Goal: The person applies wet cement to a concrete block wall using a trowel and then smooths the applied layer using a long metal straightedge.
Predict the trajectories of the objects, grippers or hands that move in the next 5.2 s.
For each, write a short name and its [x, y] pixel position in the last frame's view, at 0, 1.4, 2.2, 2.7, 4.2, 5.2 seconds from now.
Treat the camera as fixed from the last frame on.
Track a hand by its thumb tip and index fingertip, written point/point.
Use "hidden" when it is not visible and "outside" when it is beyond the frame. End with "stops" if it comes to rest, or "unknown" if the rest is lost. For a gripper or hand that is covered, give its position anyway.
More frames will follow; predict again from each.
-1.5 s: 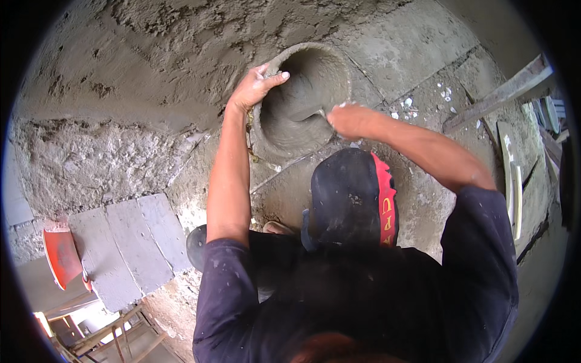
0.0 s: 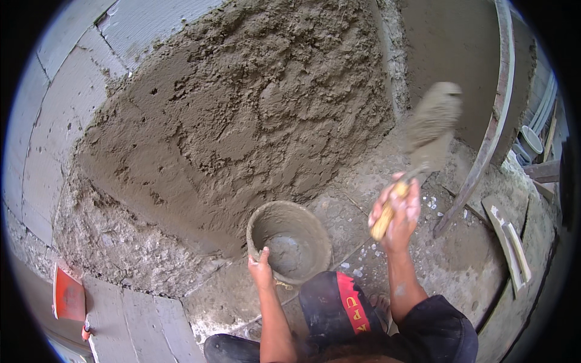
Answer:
white cement-coated bucket: [289, 242] [150, 52] hidden hidden [112, 260] hidden
wooden-handled trowel: [419, 159] [352, 226] [240, 308] [222, 344] [220, 174] [284, 171]
left hand: [266, 249]/[254, 246] [87, 100]/[132, 56] unknown
right hand: [394, 191]/[399, 175] [434, 159]/[420, 154] unknown

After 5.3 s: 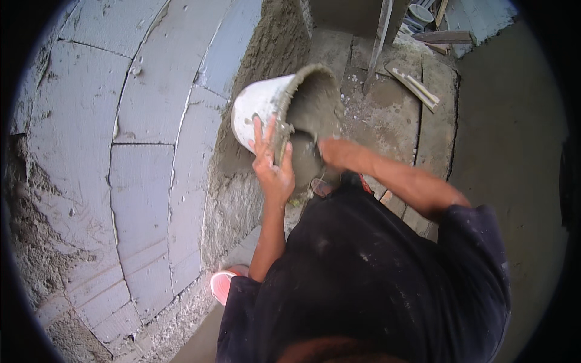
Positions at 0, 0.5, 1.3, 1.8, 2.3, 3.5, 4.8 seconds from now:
white cement-coated bucket: [287, 120] [276, 156] [264, 205] [352, 125] [411, 107] [398, 99] [398, 99]
wooden-handled trowel: [310, 143] [327, 149] [256, 118] [348, 162] [407, 130] stops
long metal straightedge: [381, 36] [381, 36] [381, 36] [381, 36] [381, 36] outside [276, 65]
left hand: [287, 143]/[283, 124] [252, 175]/[248, 170] [249, 228]/[248, 232] [337, 128]/[333, 131] [402, 103]/[399, 107] [400, 54]/[382, 40] [232, 201]/[238, 189]
right hand: [328, 155]/[329, 153] [346, 158]/[336, 161] [267, 140]/[270, 125] [386, 135]/[386, 132] [410, 153]/[418, 148] [418, 0]/outside [293, 12]/[304, 11]

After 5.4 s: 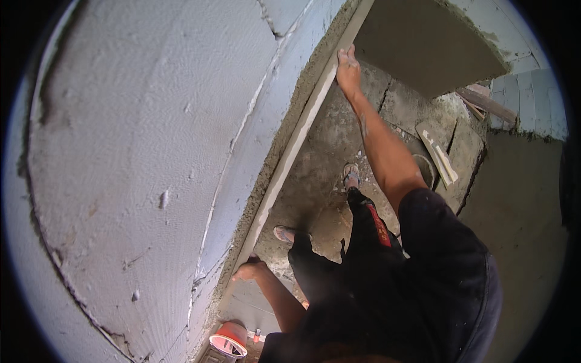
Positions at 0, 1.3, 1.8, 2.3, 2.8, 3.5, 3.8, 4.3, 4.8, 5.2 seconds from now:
long metal straightedge: [295, 145] [283, 140] [288, 137] [291, 139] [288, 150] [297, 140] [289, 143] stops
left hand: [230, 278]/[232, 257] [223, 294]/[224, 275] [226, 287]/[228, 268] [232, 282]/[232, 266] [238, 276]/[237, 264] [258, 224]/[257, 215] [250, 248]/[249, 238] [257, 240]/[256, 230] [258, 235]/[257, 225] [255, 235]/[257, 225]
right hand: [340, 51]/[355, 43] [306, 85]/[322, 78] [312, 89]/[328, 77] [313, 94]/[326, 85] [307, 104]/[318, 99] [329, 78]/[337, 74] [309, 107]/[319, 99] [309, 112]/[318, 104] [312, 110]/[321, 103] [320, 90]/[327, 83]

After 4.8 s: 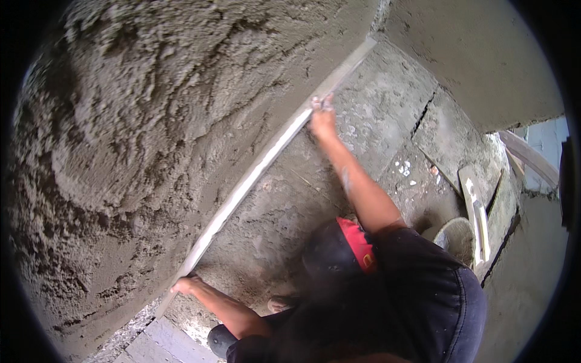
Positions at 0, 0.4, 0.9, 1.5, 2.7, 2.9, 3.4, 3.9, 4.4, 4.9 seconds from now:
long metal straightedge: [260, 169] [259, 159] [126, 116] [159, 349] [517, 65] stops
left hand: [169, 291]/[176, 272] [152, 296]/[164, 279] unknown
right hand: [313, 99]/[331, 95] [342, 51]/[356, 52] unknown

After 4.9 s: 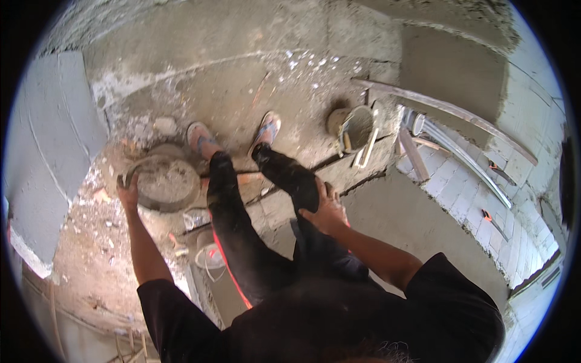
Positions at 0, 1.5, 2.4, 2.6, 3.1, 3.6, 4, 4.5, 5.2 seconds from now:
white cement-coated bucket: [351, 127] [351, 127] [351, 127] [351, 127] [351, 127] [354, 134] [353, 171] [278, 257] [252, 287]
wooden-handled trowel: [346, 139] [346, 139] [346, 139] [346, 139] [339, 135] [337, 149] [349, 168] [255, 269] [219, 330]
gray bucket of wet mortar: [164, 181] [285, 119] [334, 103] stops
left hand: [135, 171]/[118, 171] [277, 132]/[268, 139] [310, 115]/[295, 100] [324, 133]/[323, 115] [314, 112]/[313, 97] [312, 118]/[314, 106] [303, 99]/[303, 85] [274, 102]/[279, 87] [258, 125]/[262, 109]
right hand: [306, 212]/[325, 179] [319, 220]/[315, 219] [335, 152]/[337, 163] [336, 149]/[332, 161] [337, 148]/[336, 148] [337, 153]/[325, 150] [349, 173]/[340, 163] [257, 276]/[247, 269] [213, 342]/[207, 340]

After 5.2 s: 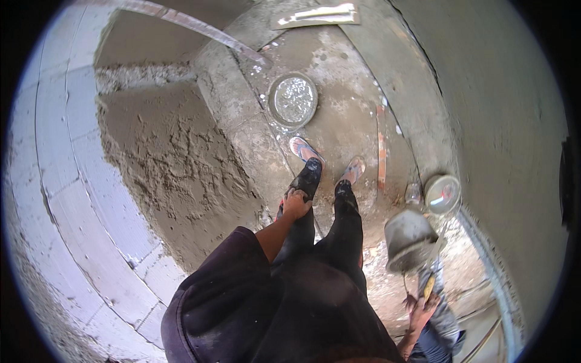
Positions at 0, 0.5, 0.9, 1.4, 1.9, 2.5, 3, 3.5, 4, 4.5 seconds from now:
wooden-handled trowel: [431, 281] [406, 188] [319, 90] [304, 107] [311, 109] [300, 74] [293, 81] [300, 76] [312, 101] [305, 90]
left hand: [310, 203]/[305, 196] [311, 191]/[306, 182] [312, 178]/[303, 171] [307, 187]/[303, 189] [297, 189]/[293, 189] [302, 185]/[298, 187] [292, 158]/[293, 160] [287, 125]/[292, 122] [283, 124]/[296, 119] [279, 119]/[294, 117]
right hand: [421, 296]/[427, 294] [408, 206]/[410, 200] [329, 89]/[339, 81] [314, 94]/[317, 92] [312, 113]/[320, 112] [309, 77]/[312, 75] [301, 77]/[304, 70] [310, 73]/[312, 65] [310, 102]/[319, 99] [309, 86]/[318, 86]

